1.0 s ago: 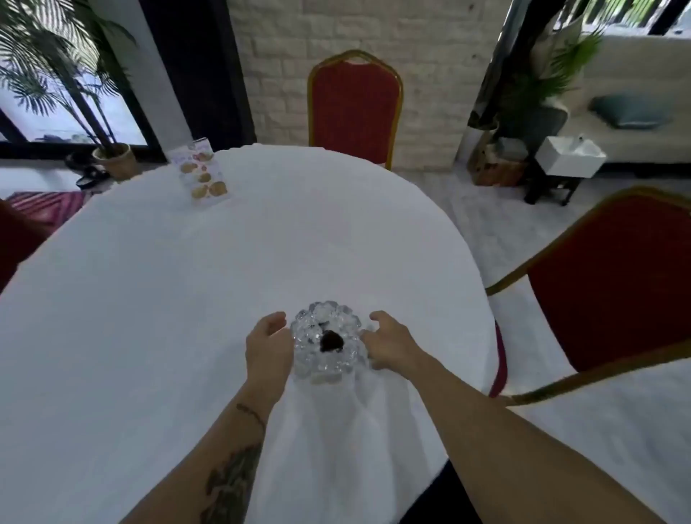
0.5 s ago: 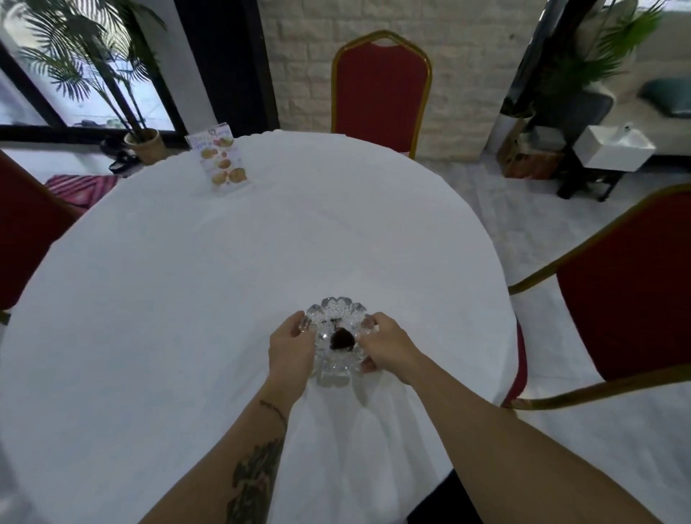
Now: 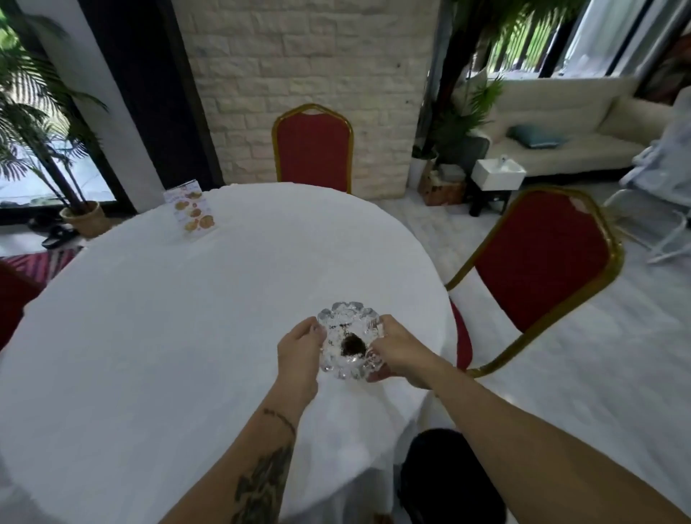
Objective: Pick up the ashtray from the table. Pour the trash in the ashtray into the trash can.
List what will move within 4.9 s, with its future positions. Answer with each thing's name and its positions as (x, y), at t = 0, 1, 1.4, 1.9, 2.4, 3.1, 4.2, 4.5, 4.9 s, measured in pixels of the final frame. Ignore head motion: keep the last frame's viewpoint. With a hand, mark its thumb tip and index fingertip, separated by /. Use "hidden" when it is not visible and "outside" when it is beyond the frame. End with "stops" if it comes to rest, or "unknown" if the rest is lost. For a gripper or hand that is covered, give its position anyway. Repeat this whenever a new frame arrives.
clear glass ashtray: (350, 340) (508, 478) (475, 479) (462, 468) (455, 462) (455, 472) (454, 484) (456, 485) (462, 479)
dark brown lump of trash: (353, 346) (504, 481) (476, 481) (463, 468) (453, 456) hidden hidden hidden hidden
left hand: (328, 335)/(329, 323) (482, 465)/(490, 442) (455, 470)/(460, 450) (440, 460)/(446, 439) (436, 456)/(449, 439) (444, 460)/(442, 458) (441, 469)/(442, 461) (443, 469)/(445, 459) (442, 462)/(452, 462)
right hand: (372, 348)/(365, 330) (542, 493)/(528, 465) (488, 493)/(487, 480) (480, 488)/(475, 464) (469, 479)/(468, 456) (469, 492)/(466, 472) (468, 500)/(464, 477) (468, 503)/(465, 479) (481, 498)/(476, 475)

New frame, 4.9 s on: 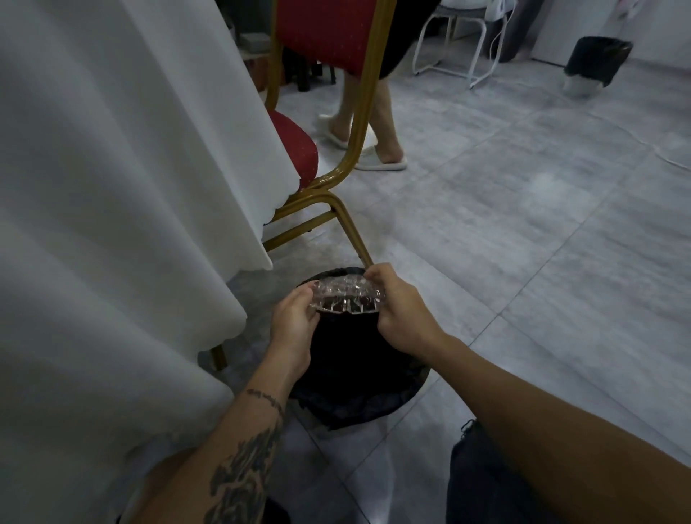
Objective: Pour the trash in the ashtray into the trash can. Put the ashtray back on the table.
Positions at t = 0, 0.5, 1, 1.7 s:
clear glass ashtray: (347, 295) (358, 308) (352, 310) (394, 101)
left hand: (311, 290)/(325, 282) (325, 293)/(332, 295) (318, 308)/(325, 299) (288, 87)/(325, 90)
right hand: (384, 308)/(366, 279) (391, 306)/(383, 280) (383, 309)/(372, 291) (493, 75)/(441, 75)

